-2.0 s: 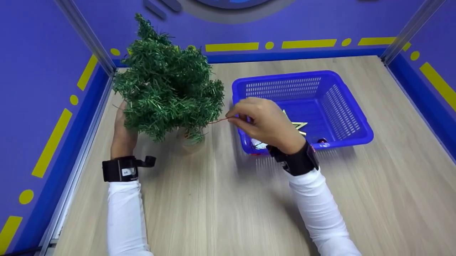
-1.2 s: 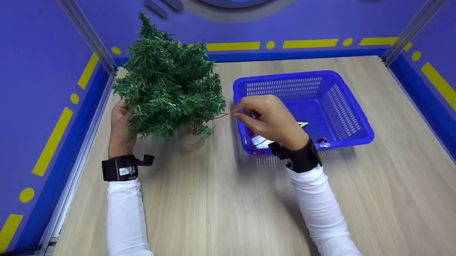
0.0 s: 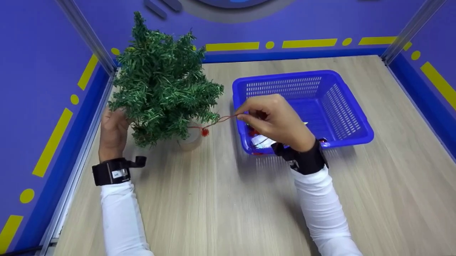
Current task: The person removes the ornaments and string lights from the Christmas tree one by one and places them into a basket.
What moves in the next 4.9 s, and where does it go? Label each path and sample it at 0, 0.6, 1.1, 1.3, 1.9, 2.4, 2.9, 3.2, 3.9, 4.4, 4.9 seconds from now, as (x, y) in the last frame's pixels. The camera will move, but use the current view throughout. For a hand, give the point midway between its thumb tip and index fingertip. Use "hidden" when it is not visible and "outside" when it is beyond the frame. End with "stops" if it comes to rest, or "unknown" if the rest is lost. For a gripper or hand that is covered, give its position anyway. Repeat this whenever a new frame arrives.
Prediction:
red string lights: (225, 118) (216, 140) (224, 131) (227, 130) (213, 154) (223, 131) (227, 124) (225, 124) (223, 143) (229, 125) (232, 117)
left hand: (130, 106) (135, 106) (131, 110) (130, 110) (131, 112) (131, 113) (131, 114) (132, 113) (138, 96) (138, 100) (138, 100)
right hand: (239, 121) (227, 141) (242, 135) (246, 133) (228, 155) (241, 134) (249, 125) (250, 124) (237, 136) (252, 121) (257, 113)

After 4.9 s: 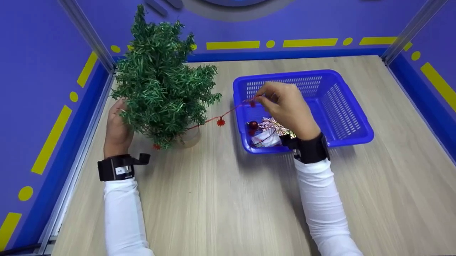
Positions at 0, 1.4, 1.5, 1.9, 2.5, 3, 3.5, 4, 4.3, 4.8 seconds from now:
red string lights: (234, 109) (224, 146) (208, 152) (197, 143) (190, 138) (192, 135) (195, 133) (197, 132) (200, 149) (182, 171)
left hand: (137, 102) (133, 107) (133, 107) (133, 107) (135, 96) (136, 94) (131, 90) (132, 102) stops
right hand: (259, 102) (236, 141) (223, 142) (196, 148) (198, 145) (199, 142) (204, 138) (206, 138) (207, 156) (193, 177)

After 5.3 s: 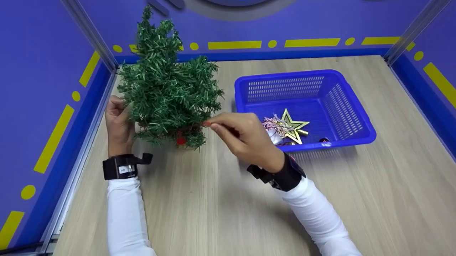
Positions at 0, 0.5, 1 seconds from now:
red string lights: (205, 124) (202, 137) (217, 129)
left hand: (133, 106) (133, 110) (125, 102)
right hand: (210, 129) (209, 142) (229, 135)

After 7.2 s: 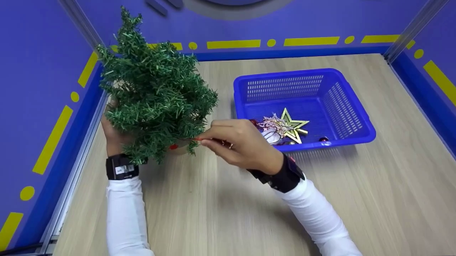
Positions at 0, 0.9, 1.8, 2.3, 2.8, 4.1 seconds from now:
red string lights: (195, 140) (190, 133) (169, 151) (199, 162) (213, 139) (276, 78)
right hand: (203, 144) (195, 139) (175, 158) (210, 166) (231, 141) (298, 67)

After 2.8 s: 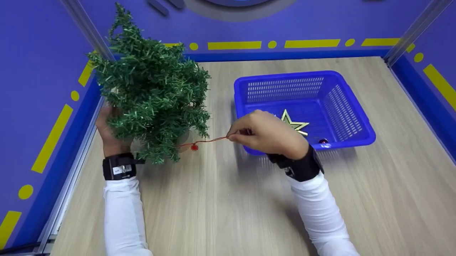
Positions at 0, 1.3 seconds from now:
red string lights: (213, 139) (277, 79)
right hand: (231, 142) (299, 69)

